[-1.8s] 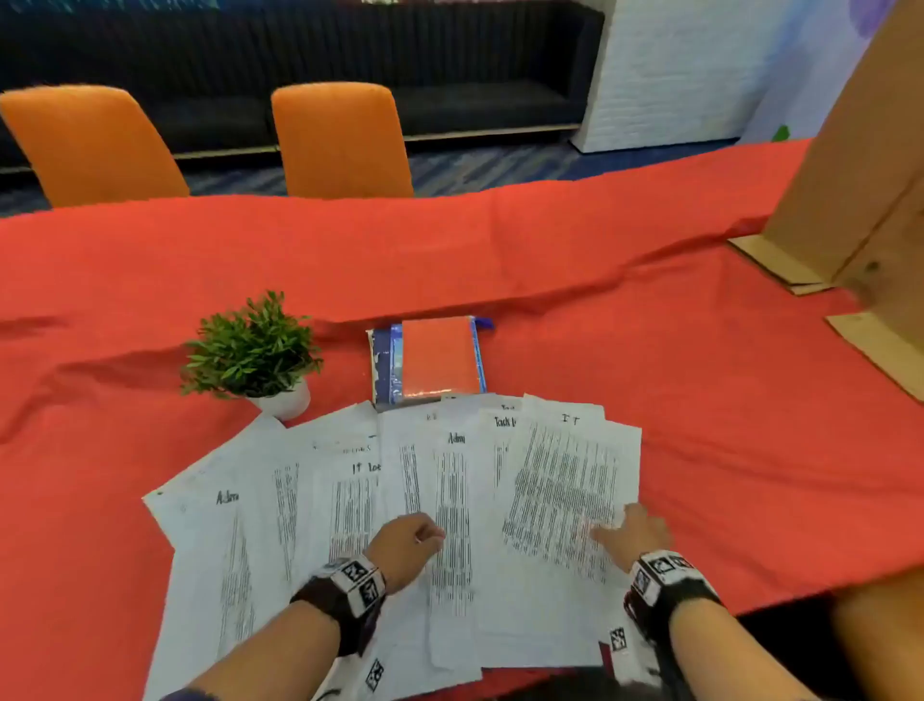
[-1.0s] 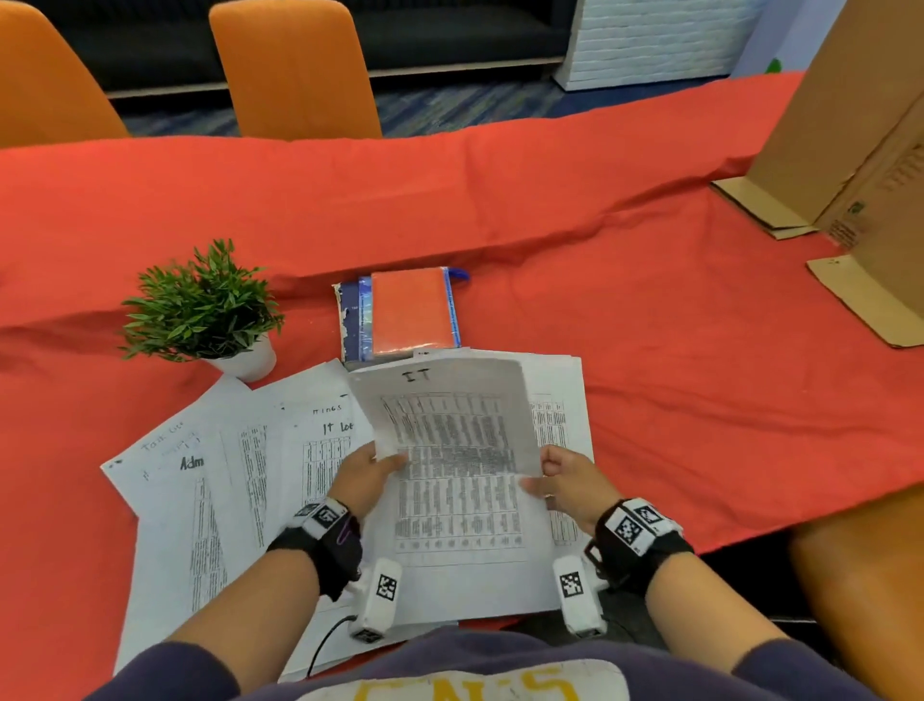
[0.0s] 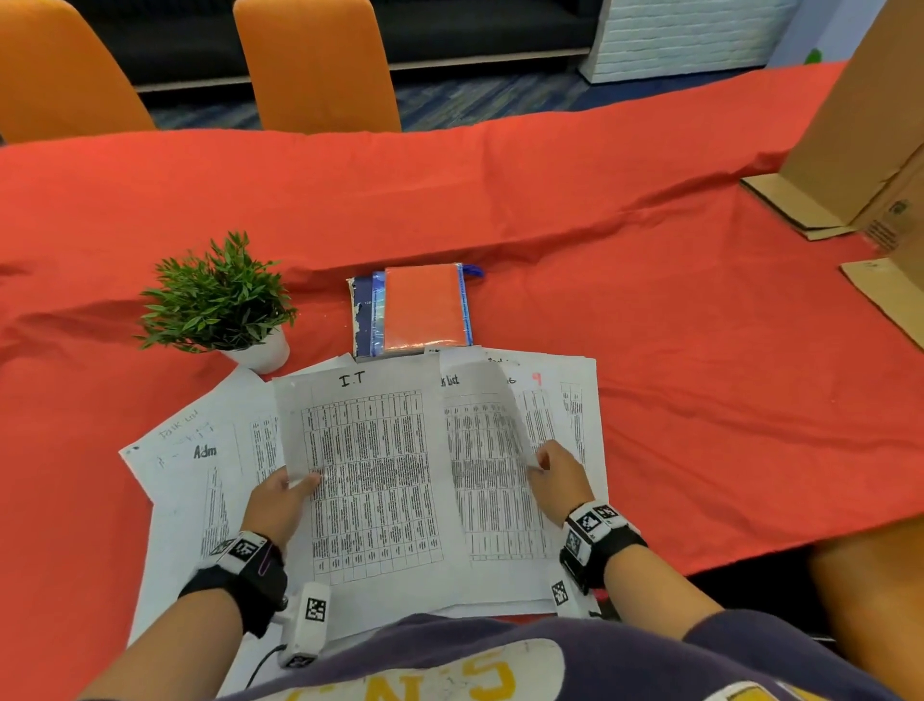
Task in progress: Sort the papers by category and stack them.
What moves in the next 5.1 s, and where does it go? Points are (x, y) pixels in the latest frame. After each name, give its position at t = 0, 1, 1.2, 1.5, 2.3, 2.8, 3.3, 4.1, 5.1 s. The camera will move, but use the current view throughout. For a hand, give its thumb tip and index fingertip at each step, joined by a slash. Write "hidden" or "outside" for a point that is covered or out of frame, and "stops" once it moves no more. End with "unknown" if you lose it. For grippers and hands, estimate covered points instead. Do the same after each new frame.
printed sheet headed IT: (372, 483) (370, 441) (353, 434) hidden hidden hidden hidden hidden hidden
printed sheets headed Task List: (494, 474) (534, 368) (475, 407) (431, 442) (340, 463) (334, 478) (316, 468) hidden hidden
printed sheet headed Admin: hidden hidden hidden hidden (477, 479) (468, 476) (489, 432) (312, 447) (254, 479)
left hand: (319, 472)/(320, 477) (316, 435)/(314, 425) (345, 420)/(346, 417) (341, 401)/(365, 408) (282, 470)/(273, 454) (271, 481)/(263, 464) (252, 458)/(252, 451) (271, 430)/(273, 426) (205, 481)/(201, 465)
right hand: (535, 469)/(538, 473) (583, 397)/(580, 370) (535, 403)/(528, 384) (495, 416)/(494, 405) (532, 480)/(534, 463) (521, 471)/(524, 452) (552, 405)/(546, 400) (392, 420)/(410, 407) (472, 463)/(466, 458)

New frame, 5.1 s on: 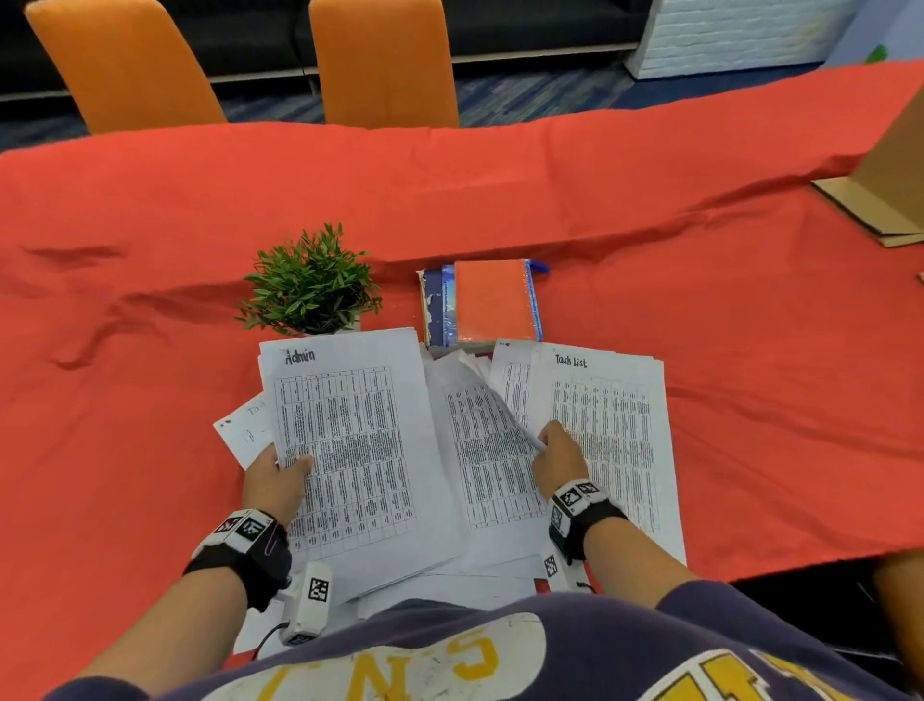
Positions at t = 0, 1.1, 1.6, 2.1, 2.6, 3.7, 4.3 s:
printed sheet headed Admin: (351, 455) (351, 383) hidden hidden hidden hidden hidden
paper stack headed HR: (491, 448) (498, 340) (436, 376) (422, 395) (410, 397) (410, 428) (421, 441)
left hand: (306, 454)/(300, 439) (344, 398)/(345, 373) (378, 386)/(374, 372) (373, 394)/(358, 372) (351, 370)/(345, 351) (320, 438)/(312, 418) (341, 437)/(332, 426)
right hand: (547, 453)/(543, 448) (543, 362)/(541, 348) (487, 398)/(509, 347) (457, 394)/(467, 369) (460, 402)/(467, 371) (501, 428)/(505, 398) (500, 439)/(507, 415)

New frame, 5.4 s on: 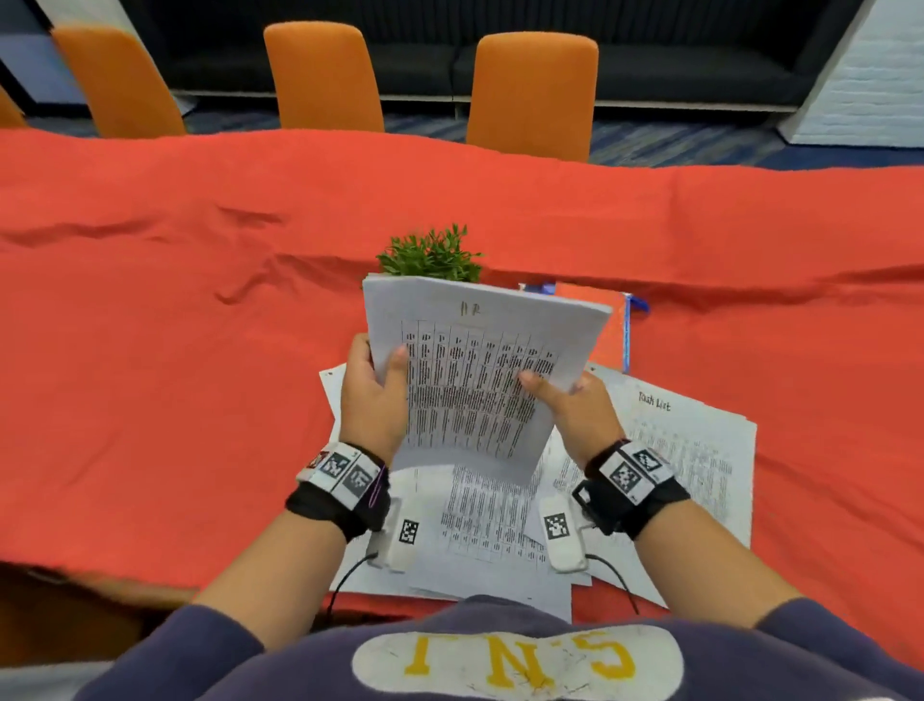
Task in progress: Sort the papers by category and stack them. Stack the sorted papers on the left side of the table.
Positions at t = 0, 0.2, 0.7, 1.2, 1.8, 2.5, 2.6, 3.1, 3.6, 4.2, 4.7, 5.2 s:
paper stack headed HR: (474, 383) (425, 410) (338, 386) (224, 463) (201, 459) (216, 455) stops
printed sheet headed IT Logs in bold: hidden hidden (406, 447) (406, 447) (406, 447) (405, 434) (410, 431) (434, 420) (406, 353) (348, 324) (339, 348) (361, 334)
printed sheet with faint orange heading: hidden hidden (580, 442) (580, 442) (580, 442) (580, 442) (580, 442) (535, 409) (460, 444) (424, 380) (414, 422) (433, 414)
second set of sheets headed Task List: (690, 470) (690, 470) (690, 470) (690, 470) (690, 470) (690, 470) (690, 470) (601, 485) (576, 482) (570, 506) (601, 481) (603, 395)
left hand: (398, 347)/(397, 337) (374, 389)/(369, 380) (296, 393)/(298, 393) (173, 461)/(177, 454) (253, 425)/(259, 419) (386, 417)/(390, 412) (386, 414)/(387, 405) (414, 413)/(428, 407) (412, 419)/(419, 404) (369, 393)/(347, 353) (361, 433)/(365, 407) (379, 411)/(383, 383)
right hand: (521, 375)/(521, 368) (480, 419)/(482, 408) (392, 404)/(403, 400) (396, 469)/(408, 453) (437, 475)/(449, 480) (520, 476)/(555, 470) (525, 491)/(564, 479) (477, 458)/(487, 464) (506, 460)/(522, 458) (631, 523)/(643, 510) (662, 490)/(653, 486) (627, 414)/(636, 398)

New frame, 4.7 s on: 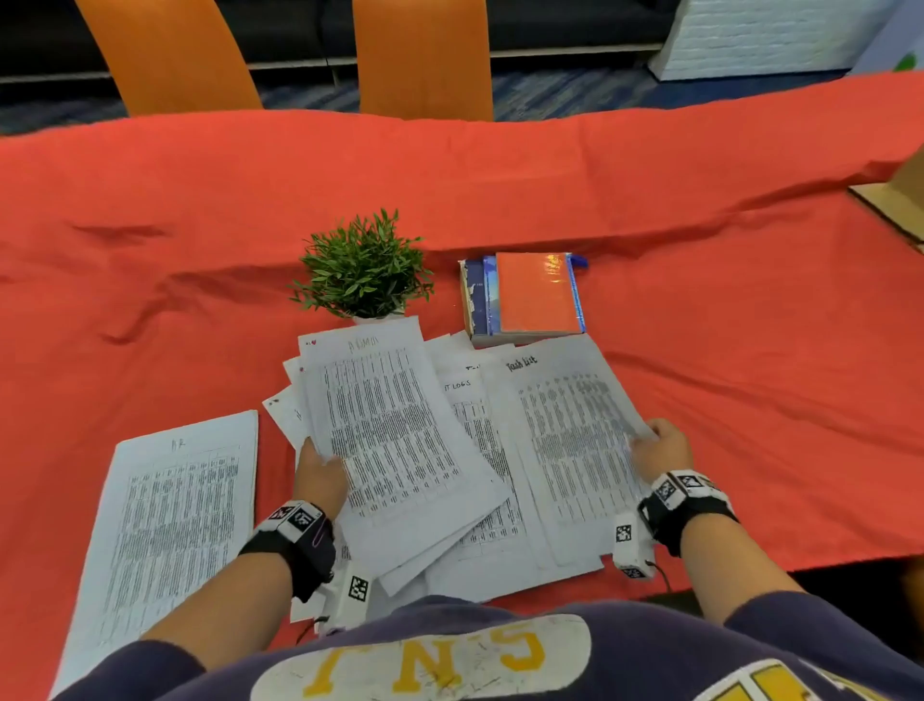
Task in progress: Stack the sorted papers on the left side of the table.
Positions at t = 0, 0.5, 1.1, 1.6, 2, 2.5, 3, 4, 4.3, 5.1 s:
printed sheet headed IT Logs in bold: (296, 383) (326, 364) hidden hidden hidden hidden hidden hidden hidden hidden
printed sheet with faint orange heading: (387, 434) (408, 421) hidden hidden hidden hidden hidden hidden hidden hidden
second set of sheets headed Task List: (577, 441) (566, 360) (450, 413) (357, 443) (340, 450) (343, 451) (342, 449) hidden hidden hidden
printed sheets headed IT LOGS: (484, 463) (484, 463) (489, 467) (494, 470) (495, 469) (493, 466) (493, 462) (432, 407) (416, 407) (336, 437)
left hand: (334, 462)/(330, 431) (351, 435)/(346, 402) (381, 402)/(373, 398) (293, 466)/(288, 445) (280, 477)/(269, 457) (278, 474)/(268, 454) (278, 472)/(270, 452) (341, 425)/(338, 406) (353, 408)/(346, 409) (286, 479)/(274, 467)
right hand: (645, 441)/(635, 439) (606, 380)/(610, 362) (508, 409)/(519, 385) (523, 474)/(554, 442) (523, 479)/(561, 450) (536, 458)/(536, 451) (536, 464)/(540, 442) (480, 390)/(478, 379) (466, 396)/(483, 392) (560, 462)/(551, 448)

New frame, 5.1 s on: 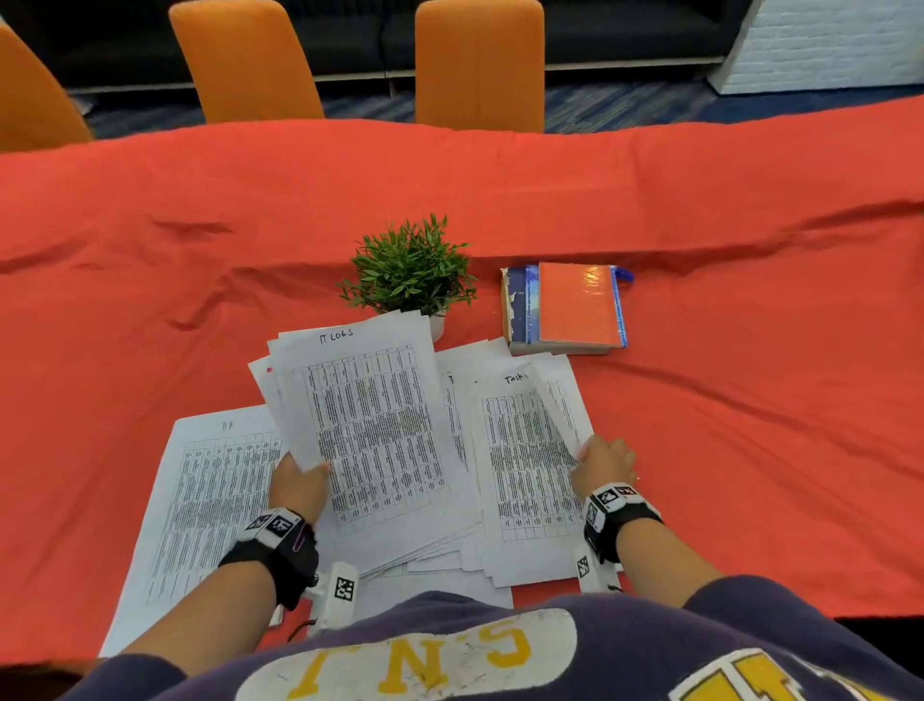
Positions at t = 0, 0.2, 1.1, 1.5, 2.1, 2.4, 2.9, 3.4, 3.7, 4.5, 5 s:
printed sheets headed IT LOGS: (372, 431) (376, 437) (384, 429) (387, 395) hidden hidden hidden hidden hidden hidden hidden
paper stack headed Task List: (531, 463) (530, 462) (577, 398) (494, 393) (470, 379) (470, 387) (423, 324) (486, 344) (471, 395) (476, 421) (478, 411)
left hand: (324, 466)/(313, 454) (330, 470)/(318, 456) (329, 447)/(321, 422) (398, 415)/(400, 393) (413, 394)/(404, 376) (423, 383)/(405, 358) (371, 323)/(359, 309) (362, 352)/(359, 334) (386, 411)/(379, 391) (399, 421)/(382, 402) (401, 410)/(384, 395)
right hand: (592, 476)/(583, 461) (586, 475)/(587, 461) (625, 399)/(631, 389) (542, 393)/(542, 386) (513, 396)/(519, 372) (503, 391)/(513, 357) (534, 408)/(540, 394) (571, 379)/(568, 358) (561, 398)/(564, 379) (560, 437)/(561, 414) (564, 436)/(562, 413)

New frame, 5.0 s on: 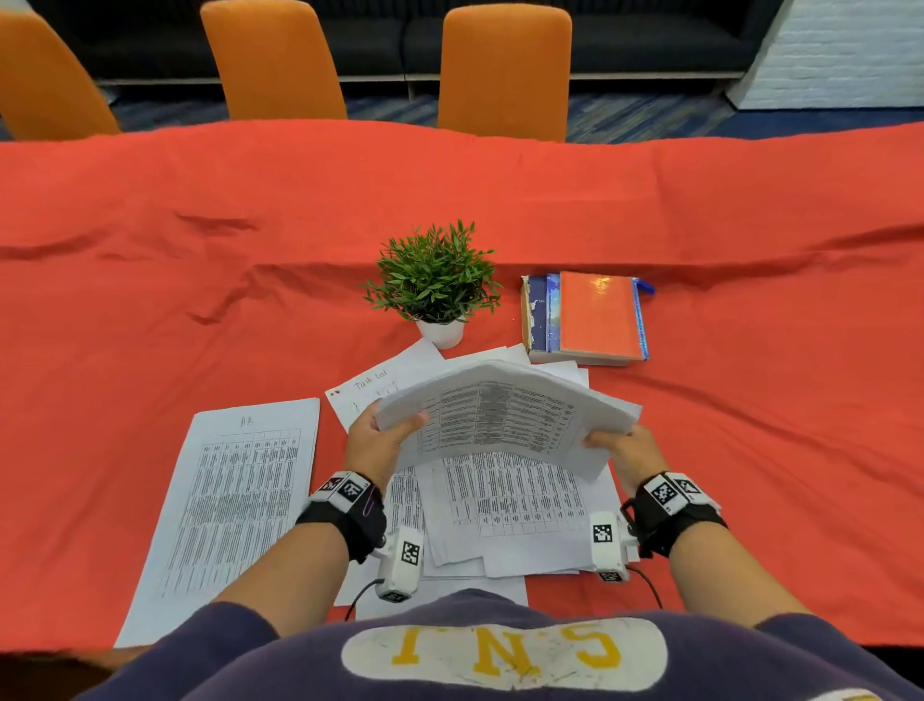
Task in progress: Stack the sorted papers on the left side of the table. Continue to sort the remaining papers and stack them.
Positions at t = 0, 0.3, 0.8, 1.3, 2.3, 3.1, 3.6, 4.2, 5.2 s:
paper stack headed Task List: (501, 419) (496, 423) (497, 422) (506, 415) (472, 372) (446, 383) (250, 427) (230, 507) (235, 501)
left hand: (425, 415)/(409, 399) (392, 382)/(402, 392) (398, 391)/(404, 402) (424, 406)/(421, 396) (408, 334)/(407, 321) (382, 413)/(383, 407) (182, 444)/(190, 435) (170, 520)/(167, 510) (446, 461)/(423, 445)
right hand: (585, 447)/(585, 424) (586, 450)/(588, 427) (584, 442)/(586, 422) (577, 447)/(578, 426) (519, 364)/(522, 357) (492, 410)/(491, 399) (323, 432)/(317, 436) (291, 514)/(303, 500) (596, 474)/(599, 458)

